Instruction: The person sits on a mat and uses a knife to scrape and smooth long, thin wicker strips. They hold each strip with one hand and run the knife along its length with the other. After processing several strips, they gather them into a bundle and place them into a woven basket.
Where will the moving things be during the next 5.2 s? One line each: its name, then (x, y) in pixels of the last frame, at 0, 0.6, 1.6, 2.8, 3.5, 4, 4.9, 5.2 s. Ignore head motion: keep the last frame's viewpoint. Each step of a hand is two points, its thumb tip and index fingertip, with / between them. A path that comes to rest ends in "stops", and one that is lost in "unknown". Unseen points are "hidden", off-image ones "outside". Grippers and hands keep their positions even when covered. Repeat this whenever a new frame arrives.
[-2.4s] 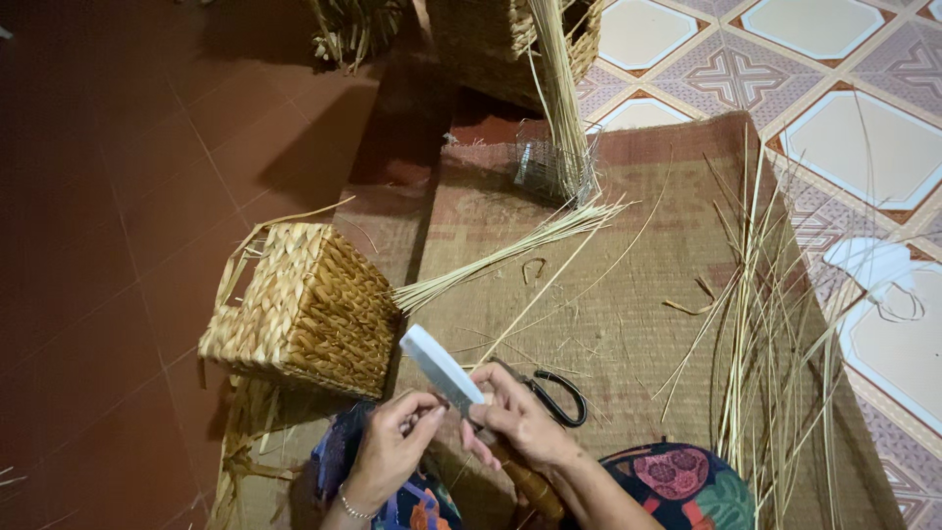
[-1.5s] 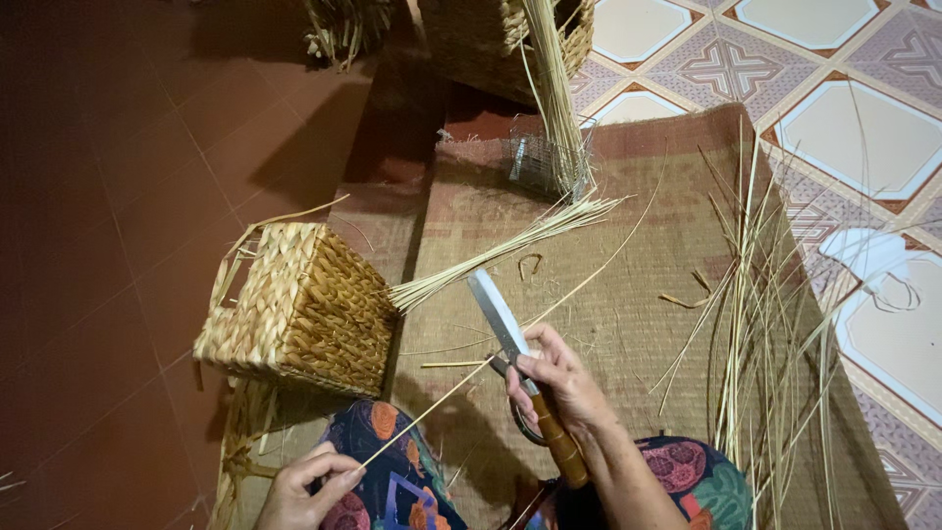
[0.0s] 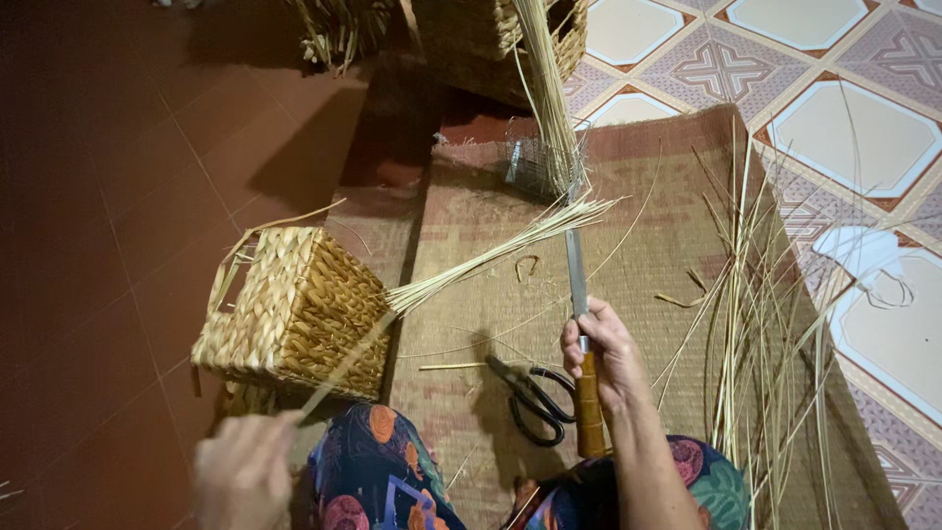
knife with wooden handle: (583, 342) (613, 342) (528, 386) (517, 388) (501, 402) (524, 385) (489, 411) (511, 389)
long thin wicker strip: (327, 386) (274, 261) (484, 341) (511, 341) (481, 365) (468, 383) (449, 403) (424, 428)
left hand: (288, 430)/(289, 421) (315, 328)/(321, 298) (469, 361)/(472, 362) (401, 451)/(407, 439) (427, 425)/(427, 426) (383, 460)/(383, 463) (427, 430)/(425, 431) (401, 452)/(400, 452)
right hand: (583, 317)/(581, 305) (621, 317)/(620, 306) (524, 361)/(512, 333) (507, 366)/(500, 357) (487, 383)/(482, 373) (516, 363)/(512, 349) (482, 390)/(475, 379) (506, 366)/(504, 354)

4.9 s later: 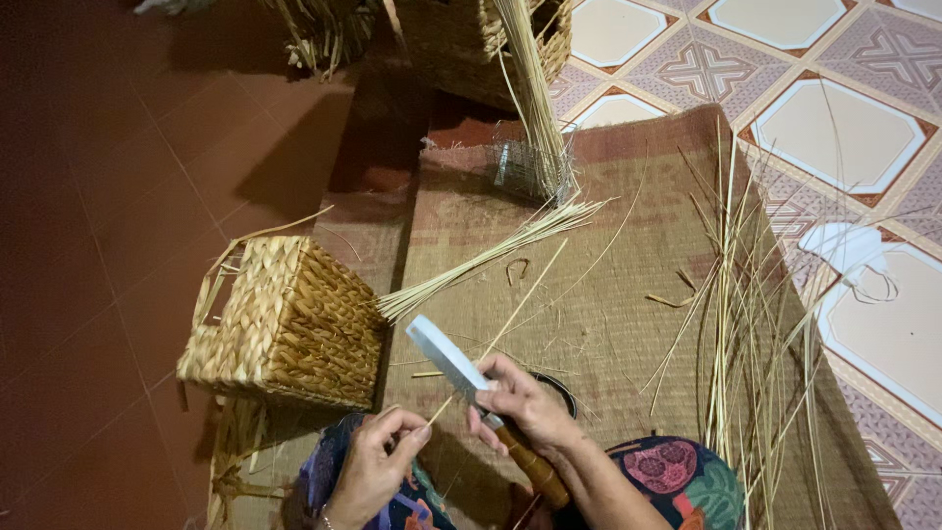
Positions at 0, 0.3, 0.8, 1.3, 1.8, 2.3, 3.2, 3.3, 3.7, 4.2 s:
knife with wooden handle: (487, 411) (509, 388) (545, 367) (500, 403) (490, 405) (518, 386) (483, 417) (486, 409) (579, 341) (473, 425)
long thin wicker strip: (446, 403) (421, 429) (377, 460) (423, 401) (452, 402) (417, 446) (453, 390) (464, 374) (525, 326) (483, 326)
left hand: (424, 431)/(422, 433) (399, 454)/(397, 455) (350, 486)/(349, 483) (408, 426)/(414, 424) (431, 429)/(437, 433) (389, 472)/(392, 470) (428, 423)/(434, 423) (434, 419)/(440, 417) (363, 469)/(361, 461) (417, 432)/(424, 433)
right hand: (479, 390)/(472, 379) (503, 366)/(501, 353) (540, 343)/(539, 333) (491, 389)/(478, 368) (482, 388)/(475, 380) (511, 364)/(508, 357) (479, 399)/(464, 377) (482, 394)/(471, 379) (574, 314)/(571, 301) (460, 403)/(445, 383)

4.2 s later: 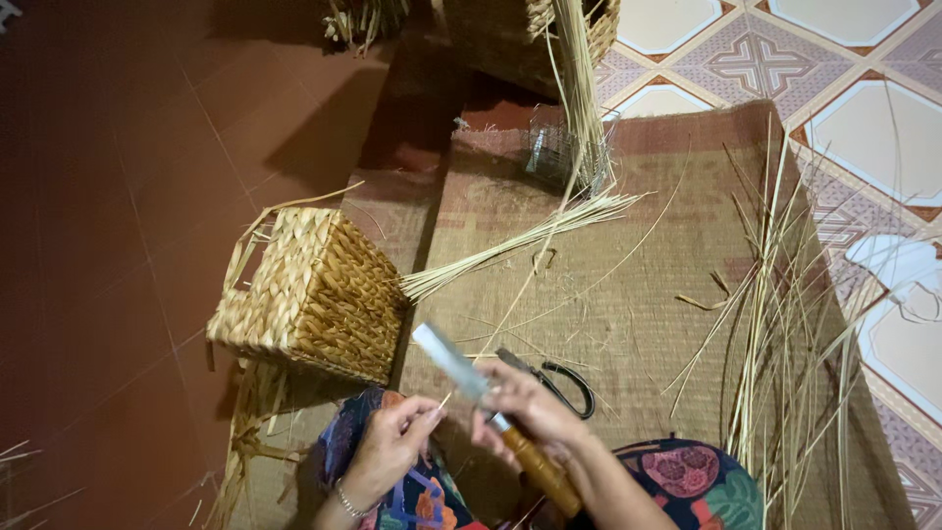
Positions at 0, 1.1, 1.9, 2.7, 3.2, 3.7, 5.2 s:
knife with wooden handle: (495, 417) (539, 380) (515, 402) (510, 397) (489, 416) (520, 391) (542, 357)
long thin wicker strip: (508, 317) (545, 322) (498, 304) (517, 316) (521, 317) (538, 315) (512, 260)
left hand: (436, 418)/(442, 420) (350, 487)/(354, 485) (391, 433)/(401, 428) (427, 416)/(431, 410) (421, 423)/(428, 419) (356, 475)/(364, 470) (450, 411)/(452, 395)
right hand: (483, 394)/(468, 373) (530, 356)/(526, 348) (500, 377)/(479, 347) (495, 375)/(485, 352) (476, 390)/(468, 379) (504, 365)/(501, 355) (547, 330)/(548, 309)

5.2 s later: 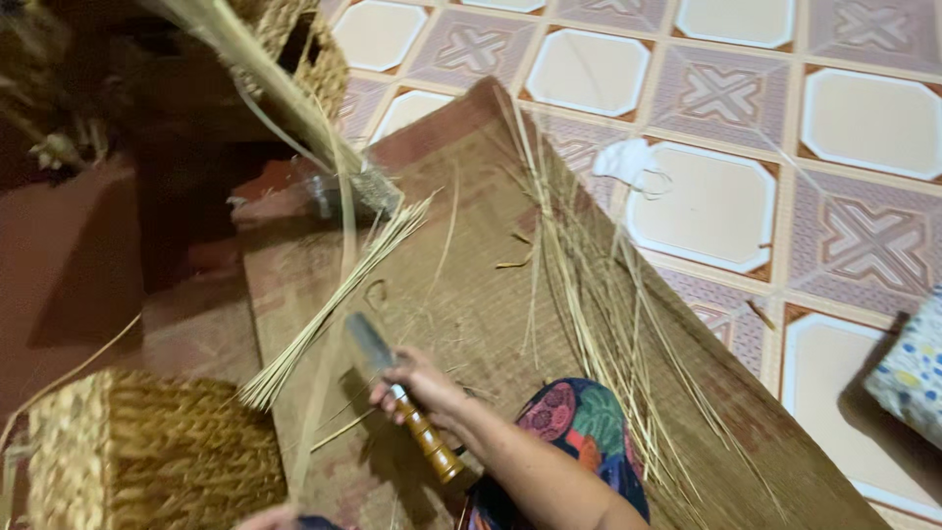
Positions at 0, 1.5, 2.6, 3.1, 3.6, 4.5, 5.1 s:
knife with wooden handle: (400, 396) (464, 321) (481, 320) (398, 430) (392, 445) (385, 441) (367, 475)
long thin wicker strip: (428, 302) (414, 319) (385, 328) (362, 396) (331, 448) (339, 440) (330, 464)
left hand: (336, 502)/(335, 483) (338, 390)/(335, 384) (364, 374)/(360, 377) (315, 443)/(315, 440) (275, 509)/(269, 503) outside/(271, 524) (300, 500)/(300, 491)
right hand: (390, 370)/(387, 349) (467, 299)/(461, 290) (482, 302)/(476, 290) (375, 409)/(358, 398) (368, 422)/(361, 414) (361, 423)/(353, 407) (343, 461)/(325, 445)

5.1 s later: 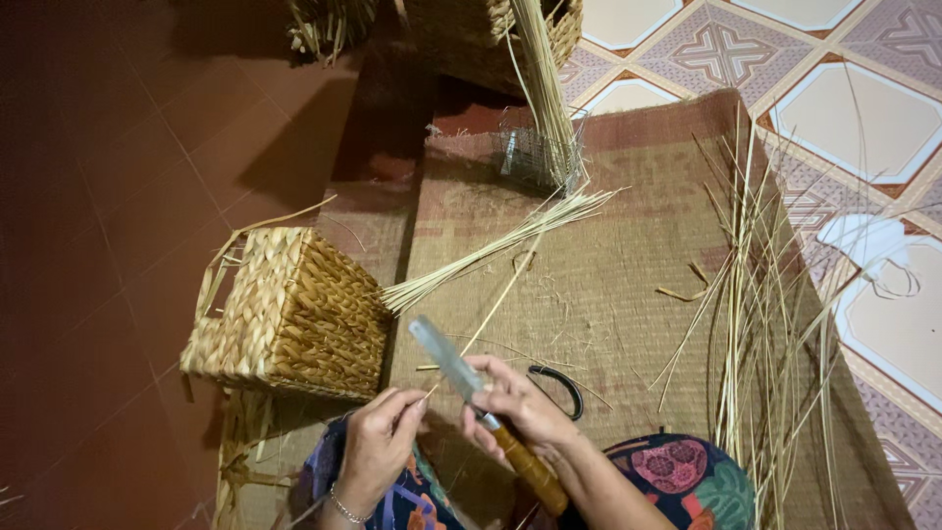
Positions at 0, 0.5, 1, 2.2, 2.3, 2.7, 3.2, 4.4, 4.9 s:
knife with wooden handle: (486, 415) (491, 410) (492, 408) (503, 409) (520, 395) (564, 362) (595, 347) (497, 408) (493, 404)
long thin wicker strip: (439, 383) (441, 385) (437, 393) (427, 408) (416, 413) (356, 422) (80, 425) (487, 334) (496, 340)
left hand: (420, 404)/(421, 396) (393, 432)/(397, 427) (377, 454)/(380, 421) (417, 420)/(422, 412) (404, 426)/(411, 417) (342, 442)/(350, 428) (141, 383)/(136, 367) (389, 369)/(396, 367) (445, 419)/(453, 414)
right hand: (473, 393)/(456, 368) (477, 383)/(466, 363) (478, 386)/(470, 360) (491, 384)/(482, 360) (506, 368)/(502, 346) (555, 330)/(550, 311) (599, 318)/(592, 289) (490, 384)/(468, 346) (481, 377)/(464, 353)

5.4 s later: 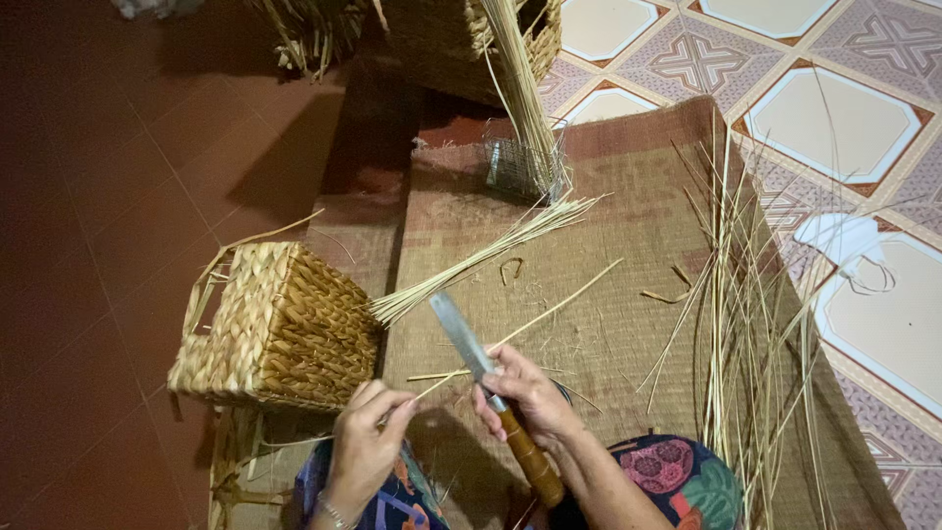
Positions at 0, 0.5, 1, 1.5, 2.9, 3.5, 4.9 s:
knife with wooden handle: (496, 399) (523, 383) (482, 420) (536, 381) (536, 348) (543, 332) (543, 332)
long thin wicker strip: (456, 374) (452, 383) (457, 404) (424, 415) (398, 344) (587, 451) (535, 392)
left hand: (409, 404)/(411, 402) (354, 457)/(354, 454) (441, 422)/(443, 410) (387, 451)/(393, 435) (343, 356)/(340, 322) (571, 399)/(588, 398) (544, 400)/(560, 398)
right hand: (484, 374)/(480, 367) (515, 358)/(508, 352) (477, 404)/(466, 397) (530, 361)/(515, 350) (584, 349)/(582, 326) (597, 491)/(590, 492) (667, 440)/(663, 441)

